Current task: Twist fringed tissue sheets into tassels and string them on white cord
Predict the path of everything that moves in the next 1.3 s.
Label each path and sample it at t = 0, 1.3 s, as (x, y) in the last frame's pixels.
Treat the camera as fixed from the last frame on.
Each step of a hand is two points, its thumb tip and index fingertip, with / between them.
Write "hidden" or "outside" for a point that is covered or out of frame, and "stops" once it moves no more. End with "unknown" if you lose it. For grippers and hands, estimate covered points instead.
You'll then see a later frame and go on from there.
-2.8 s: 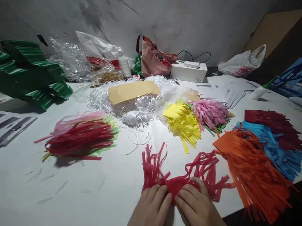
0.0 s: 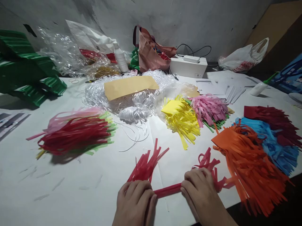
left hand: (151, 195)/(154, 200) (153, 189)/(158, 195)

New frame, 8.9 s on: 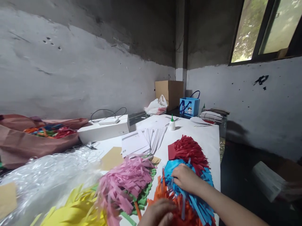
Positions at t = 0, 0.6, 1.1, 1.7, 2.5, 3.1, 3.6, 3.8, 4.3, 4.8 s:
blue fringed tissue sheet: (188, 175) (183, 175) (180, 175) (179, 176) (179, 177) (183, 180) (183, 165) (189, 152) (205, 125) hidden
left hand: (173, 219)/(178, 214) (171, 170)/(169, 180) (170, 172)/(167, 182) (170, 173)/(167, 182) (165, 172)/(168, 170) (163, 173)/(167, 169) (166, 179)/(169, 184) (160, 174)/(160, 179) (170, 174)/(163, 155) unknown
right hand: (175, 180)/(173, 183) (181, 174)/(176, 166) (172, 174)/(173, 176) (174, 178)/(171, 178) (169, 177)/(164, 166) (169, 167)/(170, 166) (178, 146)/(180, 143) (195, 133)/(197, 131) (213, 130)/(204, 127) unknown

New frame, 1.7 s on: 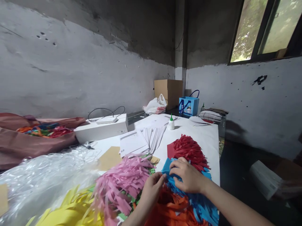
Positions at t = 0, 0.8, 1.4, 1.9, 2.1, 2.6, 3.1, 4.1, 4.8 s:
blue fringed tissue sheet: (178, 176) (178, 177) (182, 180) (182, 165) (188, 152) (205, 125) hidden hidden hidden
left hand: (169, 173)/(167, 182) (164, 173)/(167, 170) (162, 173)/(166, 169) (166, 179)/(168, 184) (159, 174)/(159, 179) (169, 175)/(163, 155) unknown
right hand: (173, 179)/(171, 178) (168, 178)/(163, 166) (168, 167)/(169, 166) (177, 146)/(179, 143) (195, 133)/(197, 131) (213, 129)/(204, 127) unknown

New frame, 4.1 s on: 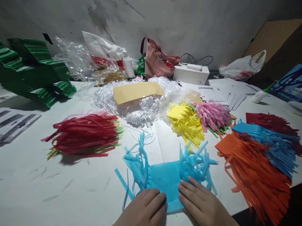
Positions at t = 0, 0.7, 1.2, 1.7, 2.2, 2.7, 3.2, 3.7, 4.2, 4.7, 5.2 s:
right hand: (187, 204)/(178, 199) (184, 202)/(188, 209) (184, 187)/(178, 192) (176, 165)/(177, 171) (176, 188)/(168, 186) (178, 184)/(171, 182) (176, 182)/(171, 178) (183, 173)/(182, 180) (181, 163)/(180, 167) (182, 177)/(176, 180) (175, 182)/(172, 190)

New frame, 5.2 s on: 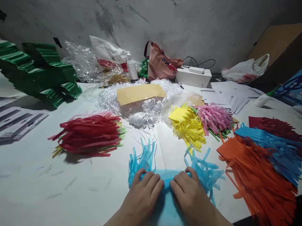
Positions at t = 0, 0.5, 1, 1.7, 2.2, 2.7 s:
left hand: (158, 184)/(163, 186) (158, 199)/(163, 191) (154, 187)/(156, 191) (161, 188)/(163, 192) (158, 188)/(161, 193) (161, 183)/(162, 190)
right hand: (176, 185)/(172, 193) (187, 189)/(176, 185) (185, 180)/(183, 186) (170, 185)/(171, 193) (187, 189)/(180, 192) (184, 180)/(181, 185)

